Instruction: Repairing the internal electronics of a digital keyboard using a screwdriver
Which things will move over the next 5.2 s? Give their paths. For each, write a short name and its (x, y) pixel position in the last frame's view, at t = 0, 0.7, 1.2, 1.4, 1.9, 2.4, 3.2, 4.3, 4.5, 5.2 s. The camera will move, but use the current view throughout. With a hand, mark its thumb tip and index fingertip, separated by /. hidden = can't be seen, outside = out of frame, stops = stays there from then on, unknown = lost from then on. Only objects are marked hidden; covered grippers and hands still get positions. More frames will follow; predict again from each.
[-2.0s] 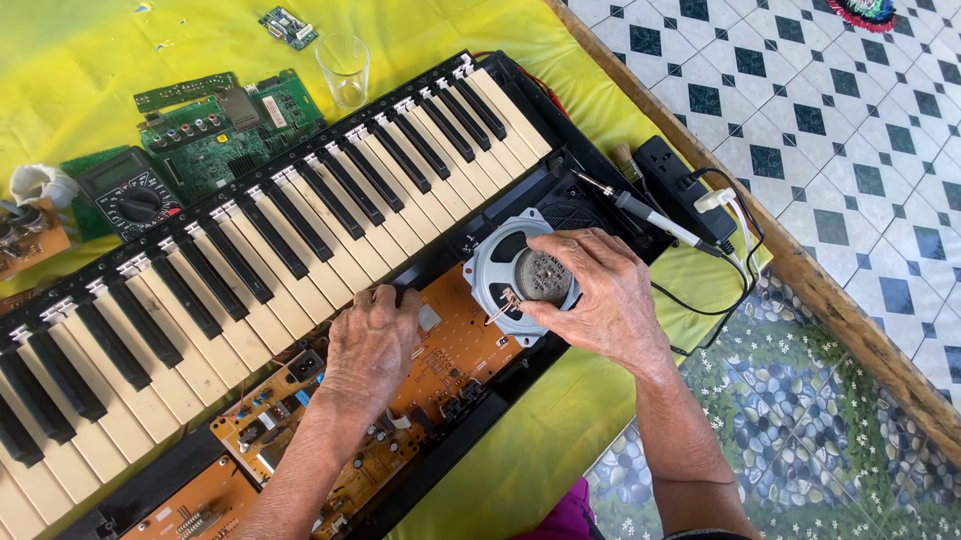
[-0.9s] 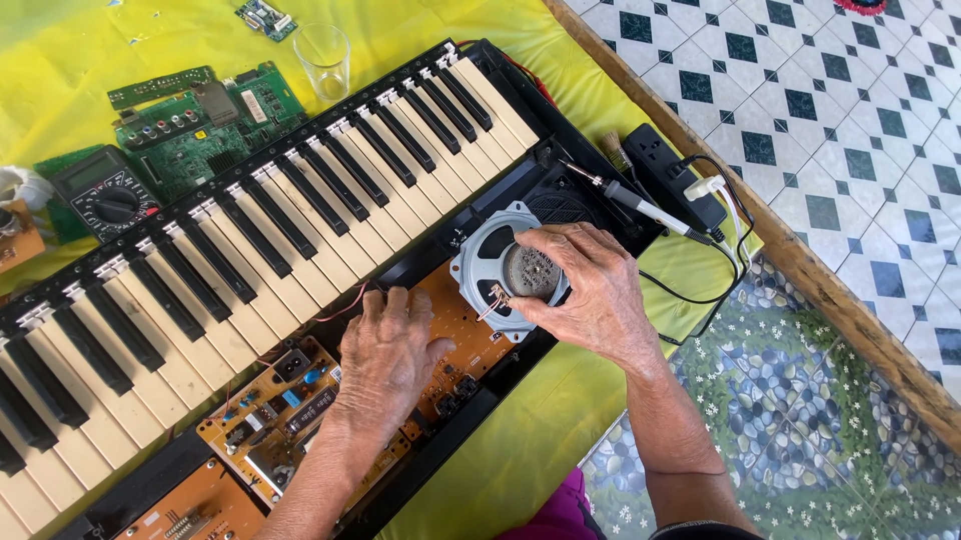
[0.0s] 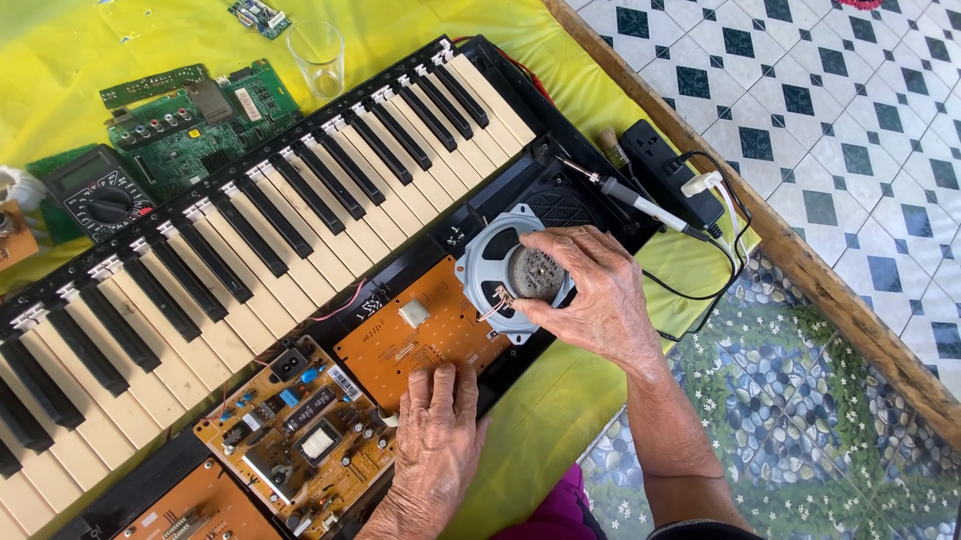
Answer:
gray metal-framed speaker: (520, 273) (518, 272) (521, 267) (517, 266) (535, 245) (567, 237) (564, 231) stops
left hand: (481, 419)/(464, 367) (470, 421)/(469, 368) (463, 410)/(462, 365) (460, 413)/(461, 366) (479, 424)/(469, 375) stops
right hand: (524, 303)/(527, 243) (520, 300)/(526, 242) (523, 295)/(528, 235) (519, 294)/(525, 233) (533, 269)/(542, 215) (562, 253)/(573, 200) stops

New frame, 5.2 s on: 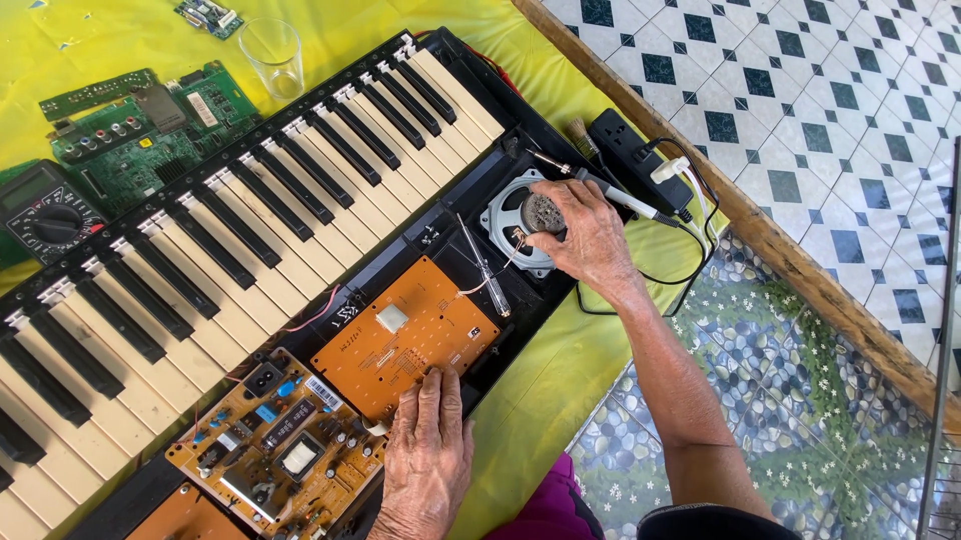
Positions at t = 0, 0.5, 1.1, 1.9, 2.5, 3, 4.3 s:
clear-handled screwdriver: (483, 267) (483, 267) (480, 276) (432, 237) (280, 395) (214, 448) (292, 449)
left hand: (468, 423)/(449, 373) (463, 421)/(447, 375) (461, 420)/(446, 370) (467, 427)/(445, 372) (396, 403)/(377, 369) (381, 425)/(368, 401) (345, 434)/(337, 408)
right hand: (532, 242)/(536, 191) (543, 251)/(534, 191) (472, 252)/(481, 233) (466, 230)/(467, 202) (394, 325)/(396, 275) (333, 404)/(324, 357) (383, 398)/(379, 366)

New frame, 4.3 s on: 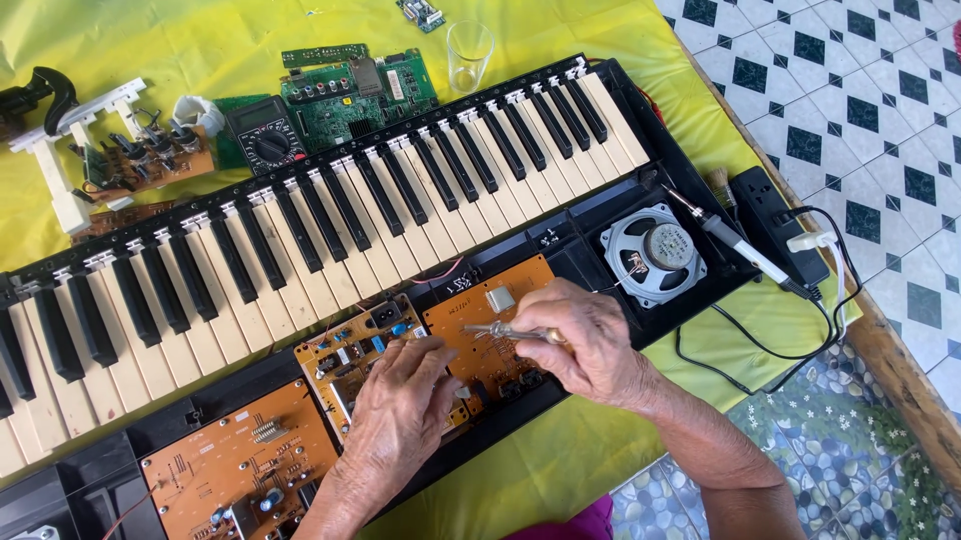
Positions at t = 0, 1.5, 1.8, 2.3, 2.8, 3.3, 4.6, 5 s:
clear-handled screwdriver: (512, 332) (498, 401) (475, 413) (476, 411) (477, 410) (477, 408) (507, 374) (571, 324)
left hand: (454, 379)/(453, 354) (445, 386)/(446, 361) (444, 379)/(449, 346) (440, 379)/(450, 338) (446, 372)/(441, 356) (442, 380)/(441, 351) (478, 407)/(458, 338) (500, 399)/(471, 325)
right hand: (517, 348)/(521, 321) (491, 423)/(491, 398) (471, 434)/(472, 412) (439, 463)/(447, 441) (464, 437)/(465, 418) (480, 424)/(481, 408) (520, 408)/(525, 391) (591, 330)/(598, 326)

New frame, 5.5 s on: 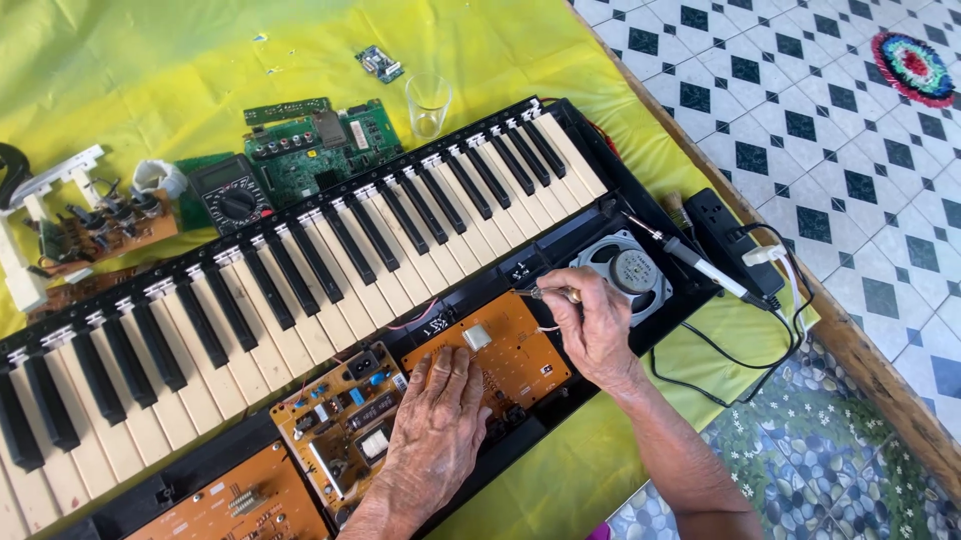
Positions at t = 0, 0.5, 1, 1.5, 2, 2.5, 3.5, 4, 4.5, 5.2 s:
clear-handled screwdriver: (547, 294) (521, 295) (492, 314) (482, 298) (450, 299) (462, 311) (461, 311) (463, 299) (432, 321) (439, 321)
left hand: (486, 412)/(472, 365) (491, 419)/(476, 367) (492, 411)/(477, 365) (488, 402)/(469, 358) (460, 418)/(433, 361) (450, 414)/(435, 367) (443, 409)/(425, 362) (445, 410)/(430, 361) (436, 409)/(422, 365) (434, 410)/(423, 374)
right hand: (545, 292)/(551, 278) (516, 300)/(518, 283) (495, 324)/(496, 307) (486, 296)/(484, 278) (461, 285)/(455, 274) (469, 287)/(475, 283) (461, 297)/(472, 284) (462, 267)/(476, 266) (427, 311)/(439, 290) (428, 312)/(443, 294)

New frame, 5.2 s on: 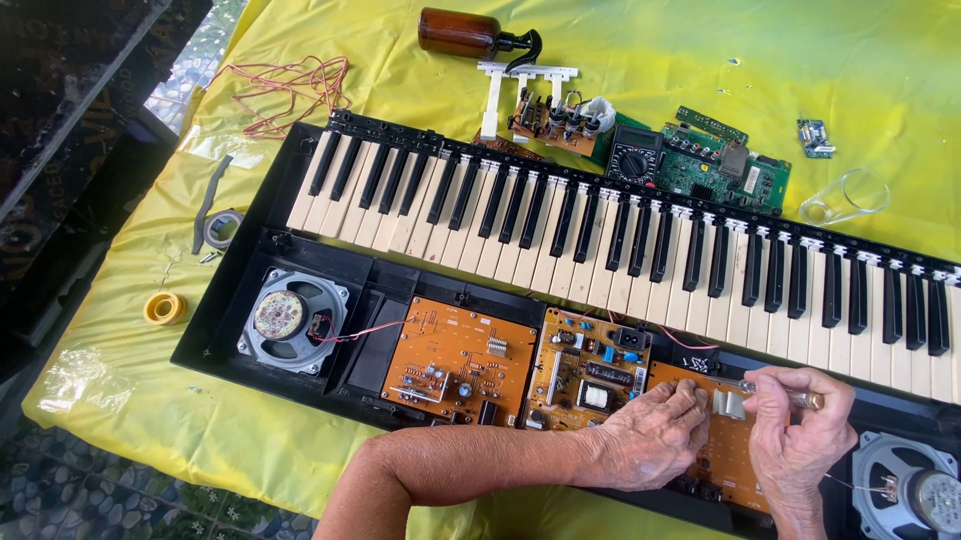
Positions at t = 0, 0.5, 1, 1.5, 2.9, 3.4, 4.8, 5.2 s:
clear-handled screwdriver: (767, 391) (757, 389) (755, 389) (769, 396) (753, 402) (794, 407) (771, 370) (787, 395)
left hand: (687, 448)/(701, 413) (687, 445)/(700, 409) (688, 444)/(702, 408) (693, 445)/(713, 405) (723, 473)/(746, 439) (723, 474)/(758, 432) stops
right hand: (761, 375)/(799, 375) (756, 373)/(790, 373) (749, 372)/(786, 373) (774, 380)/(800, 382) (747, 403)/(776, 397) (777, 400)/(810, 396) (763, 358)/(784, 359) (759, 387)/(781, 383)

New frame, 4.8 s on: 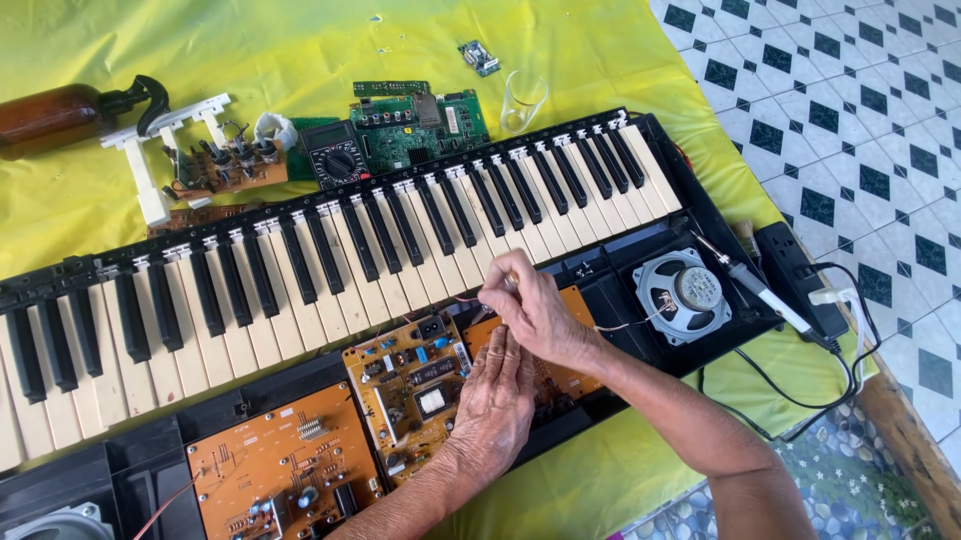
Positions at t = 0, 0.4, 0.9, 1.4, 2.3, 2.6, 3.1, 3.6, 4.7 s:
clear-handled screwdriver: (495, 295) (511, 312) (516, 307) (614, 279) (613, 285) (613, 304) (630, 292) (639, 294) (525, 356)
left hand: (522, 389)/(524, 338) (524, 391)/(523, 343) (525, 389)/(526, 340) (525, 392)/(529, 340) (532, 396)/(528, 341) (532, 391)/(527, 340) (534, 393)/(528, 339) (534, 392)/(528, 338) (561, 458)/(556, 402)
right hand: (486, 290)/(498, 282) (492, 318)/(502, 305) (513, 304)/(526, 294) (614, 276)/(635, 265) (600, 286)/(616, 278) (599, 306)/(614, 297) (624, 288)/(644, 283) (631, 283)/(655, 281) (513, 370)/(531, 343)

